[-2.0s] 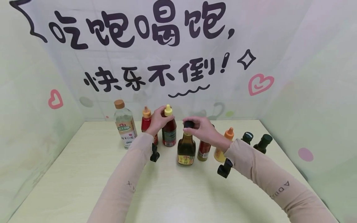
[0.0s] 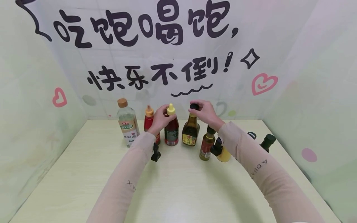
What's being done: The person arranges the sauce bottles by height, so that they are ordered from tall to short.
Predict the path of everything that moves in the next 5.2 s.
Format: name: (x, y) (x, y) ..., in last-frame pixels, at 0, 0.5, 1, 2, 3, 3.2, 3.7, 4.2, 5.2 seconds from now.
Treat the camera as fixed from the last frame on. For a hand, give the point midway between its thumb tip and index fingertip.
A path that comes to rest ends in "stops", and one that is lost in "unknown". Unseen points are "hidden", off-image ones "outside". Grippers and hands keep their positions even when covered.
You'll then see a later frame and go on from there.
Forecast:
right hand: (190, 106) (190, 106) (190, 107) (190, 108) (194, 104) (199, 103) (213, 105) (225, 114) (230, 128)

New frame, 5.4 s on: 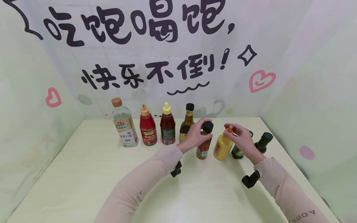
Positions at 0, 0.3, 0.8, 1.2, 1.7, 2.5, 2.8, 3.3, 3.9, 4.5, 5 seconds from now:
slim black-capped bottle with red label: (204, 143) (204, 143) (204, 142) (204, 141) (204, 132) stops
left hand: (213, 128) (213, 129) (213, 129) (213, 126) (212, 118) (209, 116) stops

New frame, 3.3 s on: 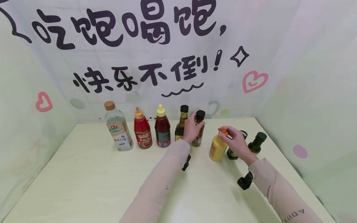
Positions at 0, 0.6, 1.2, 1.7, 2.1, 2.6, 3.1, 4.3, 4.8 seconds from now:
yellow squeeze bottle with orange cap: (219, 146) (219, 146) (219, 146) (219, 146) (219, 146) (219, 145) (219, 143) (215, 133) (214, 132)
right hand: (220, 132) (220, 133) (221, 134) (221, 134) (221, 134) (222, 133) (222, 131) (216, 120) (216, 119)

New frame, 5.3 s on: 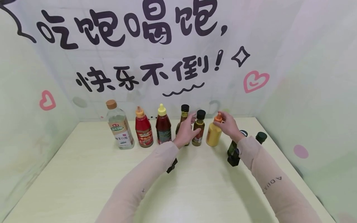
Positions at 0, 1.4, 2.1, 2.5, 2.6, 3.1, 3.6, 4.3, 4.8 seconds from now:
square dark green bottle with dark label: (234, 147) (234, 147) (234, 147) (234, 147) (234, 147) (240, 146) (239, 146) (240, 145) (238, 137)
left hand: (199, 121) (226, 136) (239, 135) (243, 133) (244, 134) (249, 135) (248, 136) (247, 137) (244, 129)
right hand: (218, 116) (247, 110) (264, 121) (262, 131) (261, 133) (260, 135) stops

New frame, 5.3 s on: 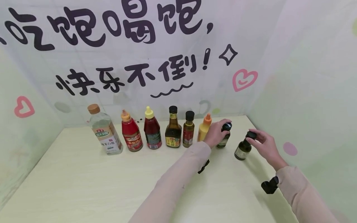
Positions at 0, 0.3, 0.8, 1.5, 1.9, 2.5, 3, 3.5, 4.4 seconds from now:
round dark green bottle with white label: (244, 148) (244, 148) (244, 148) (244, 148) (244, 148) (243, 148) (242, 141) (238, 137) (233, 135)
right hand: (249, 134) (249, 135) (250, 135) (250, 135) (250, 135) (250, 134) (248, 128) (243, 123) (237, 121)

